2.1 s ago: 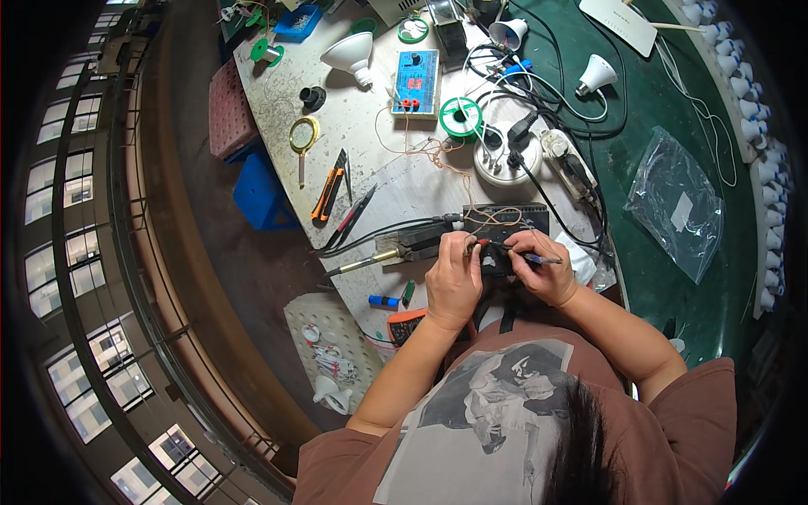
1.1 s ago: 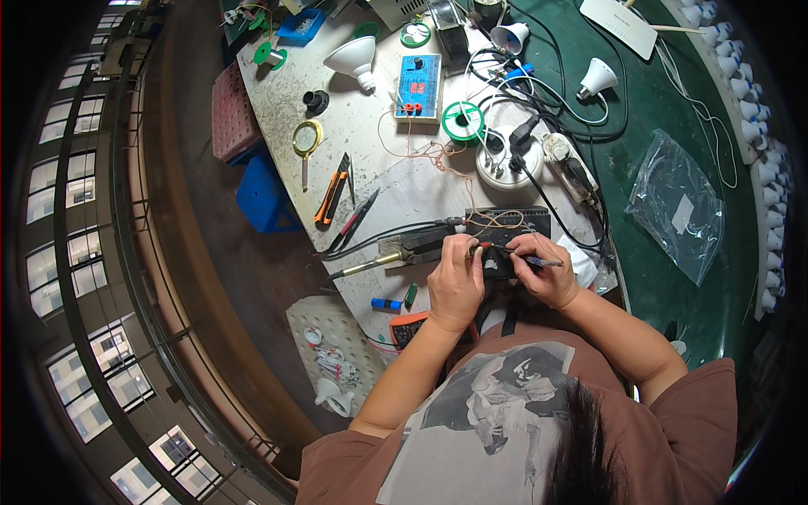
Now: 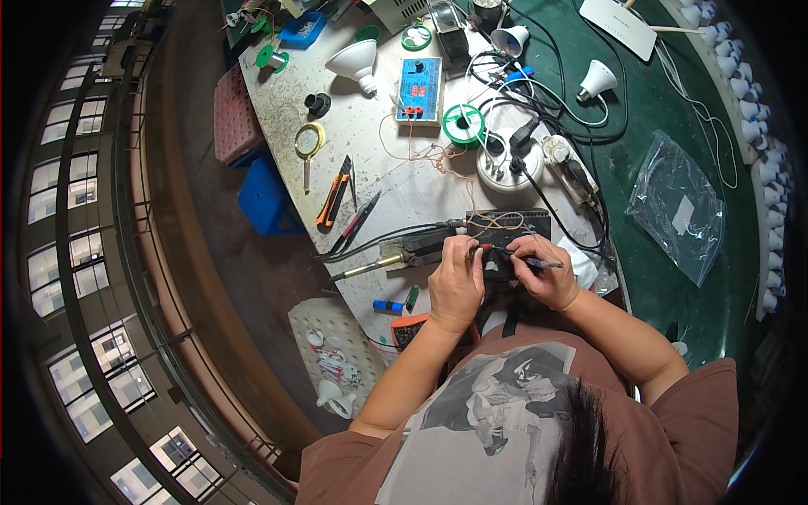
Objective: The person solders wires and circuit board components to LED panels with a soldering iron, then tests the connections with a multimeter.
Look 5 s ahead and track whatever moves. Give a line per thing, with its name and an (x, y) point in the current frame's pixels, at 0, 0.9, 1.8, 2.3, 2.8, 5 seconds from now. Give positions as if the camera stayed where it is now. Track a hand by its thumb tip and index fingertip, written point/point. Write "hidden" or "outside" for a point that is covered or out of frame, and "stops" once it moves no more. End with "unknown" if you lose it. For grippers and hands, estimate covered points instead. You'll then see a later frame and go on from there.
red-tipped test probe: (476, 251) (476, 250) (460, 257) (464, 250) (462, 256) (465, 259)

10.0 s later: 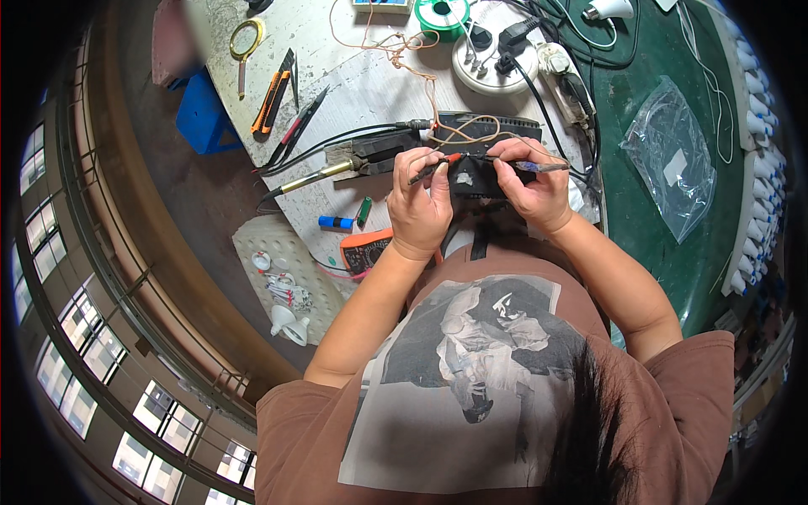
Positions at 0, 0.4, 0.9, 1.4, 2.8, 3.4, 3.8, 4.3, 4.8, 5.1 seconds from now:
red-tipped test probe: hidden (432, 168) (436, 167) (440, 168) (437, 196) (436, 201) (433, 198) (436, 178) (424, 173) (434, 185)
black test probe with blue tape: (525, 165) (525, 164) (525, 165) (523, 166) (525, 184) (524, 188) (523, 182) (522, 170) (526, 157) (497, 182)
right hand: (498, 163)/(503, 158) (497, 162)/(504, 156) (498, 164)/(503, 157) (500, 165)/(508, 160) (496, 183)/(505, 173) (497, 187)/(507, 174) (497, 180)/(506, 171) (497, 169)/(503, 162) (499, 160)/(502, 152) (487, 199)/(489, 183)

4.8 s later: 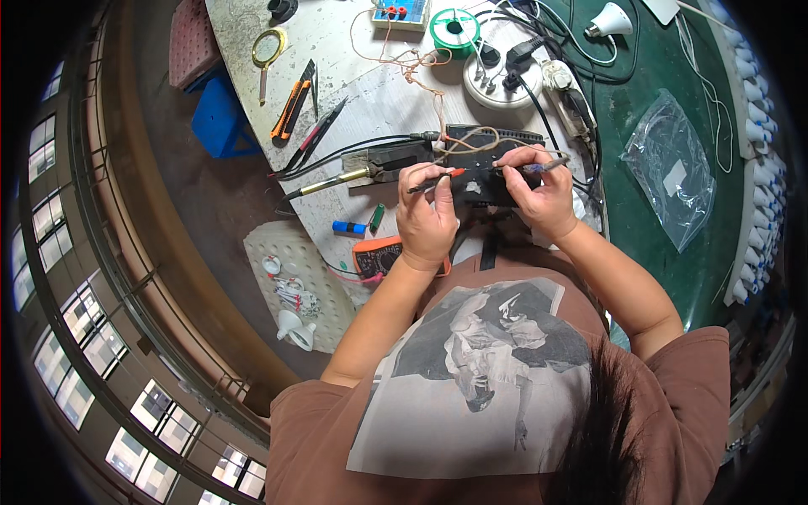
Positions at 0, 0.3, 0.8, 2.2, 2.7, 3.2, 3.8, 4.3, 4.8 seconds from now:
red-tipped test probe: (436, 181) (445, 192) (438, 215) (413, 187) (420, 130) (405, 81) (416, 44) (419, 23) (413, 45)
black test probe with blue tape: (530, 168) (503, 190) (443, 207) (421, 183) (430, 121) (418, 71) (434, 40) (434, 23) (427, 44)
left hand: (448, 180)/(434, 169) (457, 197)/(445, 187) (447, 214)/(438, 201) (394, 180)/(401, 169) (408, 117)/(423, 121) (388, 74)/(401, 77) (417, 33)/(425, 38) (430, 18)/(443, 19) (429, 40)/(437, 31)
right hand: (505, 170)/(508, 162) (494, 207)/(496, 191) (503, 175)/(498, 171) (601, 254)/(600, 252) (611, 322)/(611, 323) (613, 321)/(613, 322) (592, 395)/(589, 395) (592, 397)/(591, 396) (598, 395)/(598, 394)

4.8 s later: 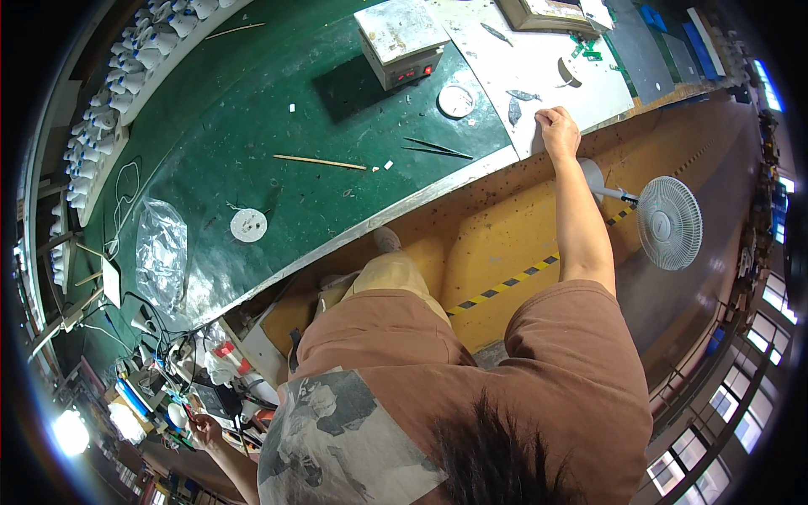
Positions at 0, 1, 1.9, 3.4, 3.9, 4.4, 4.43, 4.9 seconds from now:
red-tipped test probe: (191, 415) (211, 430) (228, 455) (228, 423) stops
black test probe with blue tape: (189, 409) (207, 425) (225, 454) (199, 389) stops
left hand: (187, 412)/(185, 404) (210, 436)/(205, 432) (224, 454)/(225, 450) (225, 416)/(222, 421) stops
right hand: (539, 116)/(539, 115) (355, 162)/(351, 164) (219, 395)/(218, 397) stops

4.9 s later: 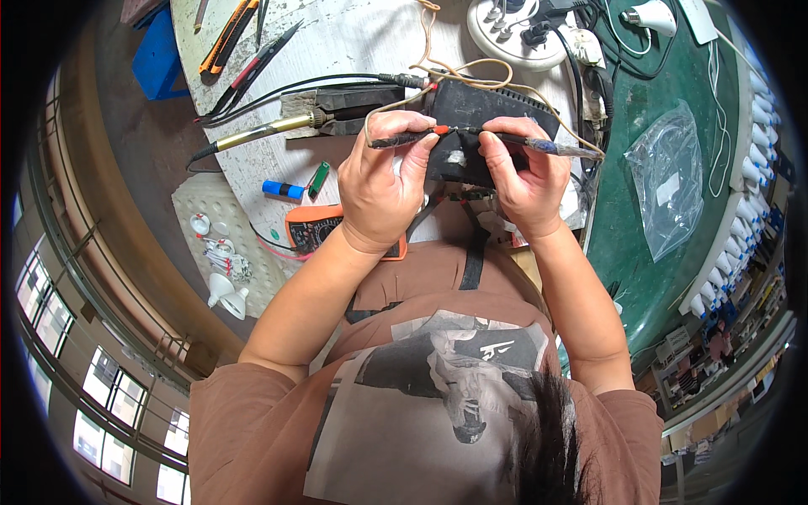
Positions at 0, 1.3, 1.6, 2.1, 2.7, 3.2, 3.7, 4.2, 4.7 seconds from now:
red-tipped test probe: (408, 136) (419, 153) (417, 155) (415, 146) (426, 203) (319, 193) (313, 216) (335, 126) outside
black test probe with blue tape: (539, 144) (529, 159) (527, 165) (529, 159) (435, 210) (330, 187) (326, 210) (350, 112) outside
left hand: (434, 138)/(419, 122) (432, 147)/(423, 129) (434, 153)/(427, 135) (424, 149)/(421, 131) (444, 223)/(448, 191) (359, 209)/(357, 186) (353, 235)/(355, 207) (351, 92)/(373, 86) outside
right hand: (485, 136)/(491, 128) (482, 147)/(489, 143) (481, 150)/(488, 143) (478, 149)/(486, 141) (442, 225)/(460, 217) (469, 133)/(470, 129) (460, 121)/(465, 119) (594, 301)/(594, 299) (545, 375)/(541, 372)

